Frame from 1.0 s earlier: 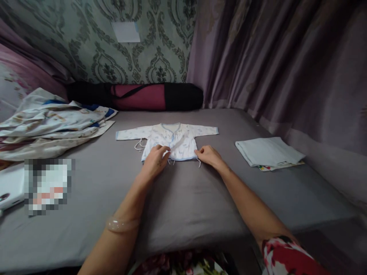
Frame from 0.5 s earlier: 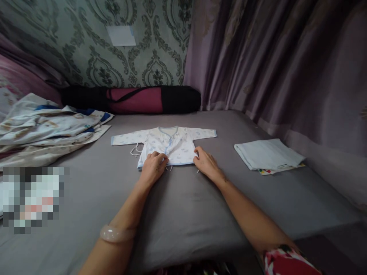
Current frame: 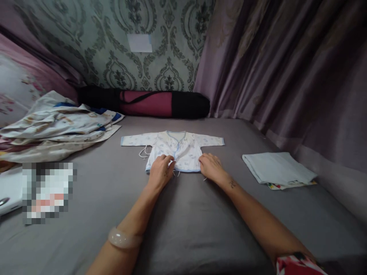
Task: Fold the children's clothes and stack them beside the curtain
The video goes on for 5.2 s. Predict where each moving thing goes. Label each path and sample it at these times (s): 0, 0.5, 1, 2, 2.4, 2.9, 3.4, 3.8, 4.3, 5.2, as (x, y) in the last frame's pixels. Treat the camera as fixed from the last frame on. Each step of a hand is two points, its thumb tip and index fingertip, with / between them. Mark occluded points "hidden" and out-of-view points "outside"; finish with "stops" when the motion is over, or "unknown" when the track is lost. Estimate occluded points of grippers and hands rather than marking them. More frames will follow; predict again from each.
left hand: (173, 162)/(174, 161) (167, 163)/(168, 158) (168, 164)/(162, 154) (174, 164)/(172, 163) (175, 164)/(173, 163) (174, 164)/(173, 163) (175, 163)/(174, 163) (174, 163)/(173, 165) (172, 164)/(173, 166) (175, 164)/(179, 159)
right hand: (202, 161)/(199, 163) (178, 141)/(178, 140) (179, 141)/(178, 140) (183, 141)/(181, 140) (184, 140)/(176, 142) (185, 142)/(179, 144) (182, 141)/(176, 143) (182, 142)/(177, 145) (177, 141)/(173, 140) (179, 139)/(183, 134)

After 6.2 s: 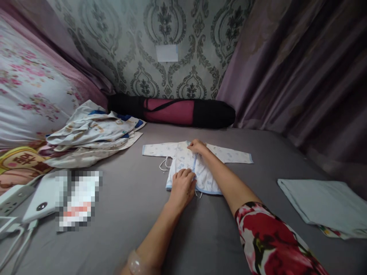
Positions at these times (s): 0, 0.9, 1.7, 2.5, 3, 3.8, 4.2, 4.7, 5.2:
left hand: (194, 181)/(197, 178) (194, 181)/(196, 178) (178, 175)/(175, 165) (150, 168)/(152, 165) (148, 161)/(147, 159) unknown
right hand: (187, 147)/(189, 149) (183, 142)/(182, 138) (198, 163)/(202, 154) (198, 234)/(191, 209) (209, 244)/(197, 222) (209, 250)/(197, 225) (210, 252)/(197, 226) (209, 173)/(209, 162) (203, 165)/(202, 156)

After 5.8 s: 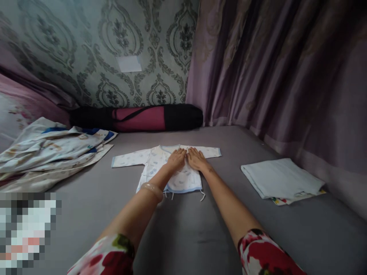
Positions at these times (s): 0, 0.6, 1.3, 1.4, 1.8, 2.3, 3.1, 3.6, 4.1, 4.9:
left hand: (183, 157)/(186, 151) (191, 156)/(186, 149) (194, 155)/(189, 149) (193, 154)/(190, 148) (195, 157)/(190, 147) (196, 159)/(190, 147) (197, 156)/(191, 146) (196, 156)/(194, 150) (168, 162)/(166, 154) (168, 163)/(170, 155)
right hand: (187, 155)/(189, 149) (207, 151)/(210, 147) (218, 150)/(221, 148) (218, 150)/(221, 149) (217, 146)/(218, 144) (217, 142)/(218, 141) (216, 142)/(216, 142) (204, 134)/(205, 136) (186, 138)/(184, 137) (183, 150)/(186, 145)

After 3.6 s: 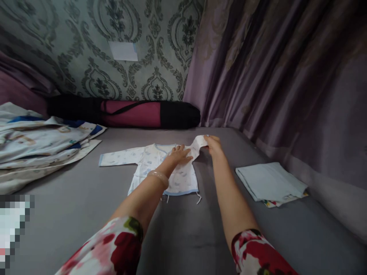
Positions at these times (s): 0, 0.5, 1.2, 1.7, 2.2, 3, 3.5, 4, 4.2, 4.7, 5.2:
left hand: (193, 157)/(190, 150) (163, 162)/(161, 153) (163, 163)/(165, 155) (162, 163)/(163, 156) (150, 157)/(149, 153) (109, 160)/(100, 161) (107, 153)/(104, 152) (114, 142)/(103, 140) (123, 138)/(114, 134) (142, 136)/(141, 133) (147, 156)/(145, 144)
right hand: (202, 135)/(203, 137) (183, 137)/(181, 137) (180, 150)/(182, 144) (176, 151)/(181, 145) (164, 155)/(164, 149) (140, 156)/(141, 149) (140, 157)/(142, 150) (135, 154)/(140, 146) (154, 142)/(151, 142) (172, 140)/(160, 143) (168, 148)/(164, 146)

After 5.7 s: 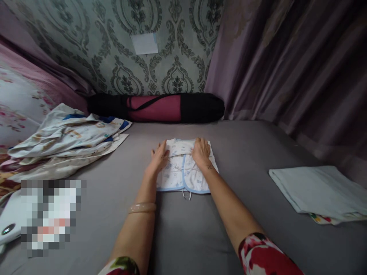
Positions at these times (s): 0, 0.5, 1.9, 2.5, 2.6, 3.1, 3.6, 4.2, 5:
left hand: (168, 152)/(168, 141) (167, 153)/(166, 144) (163, 171)/(169, 164) (167, 170)/(169, 163) (167, 170)/(168, 164) (167, 171)/(168, 164) (168, 171)/(169, 163) (180, 177)/(182, 166) (164, 190)/(167, 178)
right hand: (195, 147)/(194, 141) (181, 151)/(182, 143) (164, 150)/(164, 143) (173, 149)/(174, 142) (173, 149)/(175, 142) (184, 147)/(190, 141) (197, 147)/(202, 141) (182, 175)/(182, 162) (210, 187)/(205, 172)

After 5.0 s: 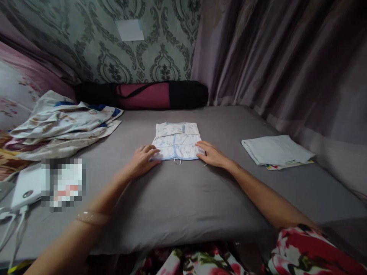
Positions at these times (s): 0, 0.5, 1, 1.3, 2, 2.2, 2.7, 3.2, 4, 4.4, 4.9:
white baby shirt with blue trim: (177, 141) (178, 142) (177, 140) (177, 139) (180, 160) (180, 154) (179, 148) stops
right hand: (197, 154)/(193, 145) (205, 156)/(198, 158) (202, 153)/(193, 150) (207, 152)/(196, 150) (220, 174)/(204, 173) (213, 162)/(202, 158) (203, 144)/(196, 139) (200, 139)/(198, 137) (190, 144)/(185, 138) (180, 150)/(177, 141) (181, 148)/(178, 140)

